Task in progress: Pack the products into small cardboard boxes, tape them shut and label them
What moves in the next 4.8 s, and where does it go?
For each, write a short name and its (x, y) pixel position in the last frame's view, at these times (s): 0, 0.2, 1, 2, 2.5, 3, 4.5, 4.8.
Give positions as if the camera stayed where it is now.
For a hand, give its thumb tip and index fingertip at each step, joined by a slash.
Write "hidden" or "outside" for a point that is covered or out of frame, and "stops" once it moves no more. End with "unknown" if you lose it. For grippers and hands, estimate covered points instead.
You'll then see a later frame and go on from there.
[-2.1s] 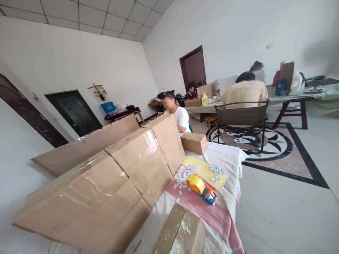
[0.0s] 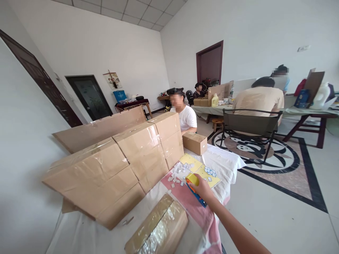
orange and blue tape dispenser with yellow roll: (195, 188) (194, 185) (195, 187) (218, 222) (195, 221) (194, 211) hidden (200, 195)
small taped cardboard box: (158, 229) (158, 229) (157, 228) (150, 236) stops
right hand: (190, 183)/(193, 174) (190, 184)/(192, 172) (191, 180)/(191, 175) (217, 183)/(211, 198) unknown

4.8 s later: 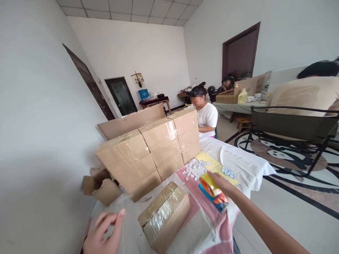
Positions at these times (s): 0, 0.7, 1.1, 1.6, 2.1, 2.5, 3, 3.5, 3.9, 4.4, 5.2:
orange and blue tape dispenser with yellow roll: (213, 191) (203, 180) stops
small taped cardboard box: (165, 216) (165, 216) (165, 216) (165, 216) (165, 216) (161, 216) (158, 222) (155, 217) stops
strip of clear tape: hidden (153, 195) (159, 201) (170, 202) (175, 216) hidden hidden hidden (144, 201) (143, 204) (155, 209)
left hand: (126, 209)/(121, 223) (145, 197)/(146, 200) (162, 211)/(165, 209) (174, 223)/(170, 215) (173, 225)/(164, 214) (158, 236)/(151, 223) (147, 236)/(146, 225) (117, 225)/(109, 213) (133, 202)/(127, 192) (141, 216)/(128, 211) (159, 224)/(150, 219)
right hand: (206, 171)/(208, 179) (169, 195)/(166, 184) (154, 192)/(156, 194) (159, 190)/(162, 192) (168, 203)/(168, 202) (167, 211)/(163, 199) (165, 214)/(162, 203) (166, 211)/(162, 203) (157, 202)/(153, 193) (143, 194)/(144, 186) (150, 197)/(143, 197)

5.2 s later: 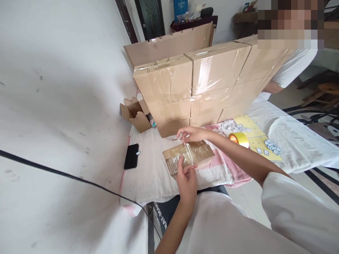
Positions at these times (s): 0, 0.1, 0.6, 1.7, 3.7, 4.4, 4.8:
left hand: (193, 165)/(182, 157) (192, 166)/(184, 158) (191, 167)/(189, 159) (192, 178)/(192, 164) unknown
right hand: (185, 142)/(178, 139) (184, 143)/(178, 140) (182, 144)/(179, 140) (180, 144)/(185, 148) (208, 190)/(217, 154) (272, 154)/(267, 146) (276, 152)/(266, 149)

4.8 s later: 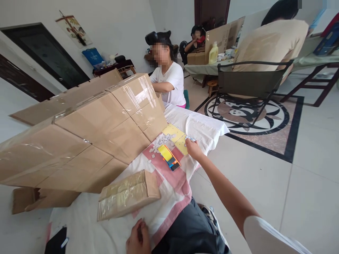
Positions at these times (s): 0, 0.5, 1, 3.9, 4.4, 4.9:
small taped cardboard box: (129, 195) (129, 195) (129, 194) (213, 125) (189, 117) (163, 119)
left hand: (142, 224)/(140, 220) (114, 228)/(105, 227) (106, 219)/(98, 219) (201, 124)/(192, 115) (136, 172)/(131, 170) (82, 235)/(84, 228)
right hand: (189, 145)/(185, 145) (157, 179)/(160, 180) (151, 182)/(154, 183) (219, 138)/(226, 131) (195, 130)/(202, 122) (159, 143)/(167, 150)

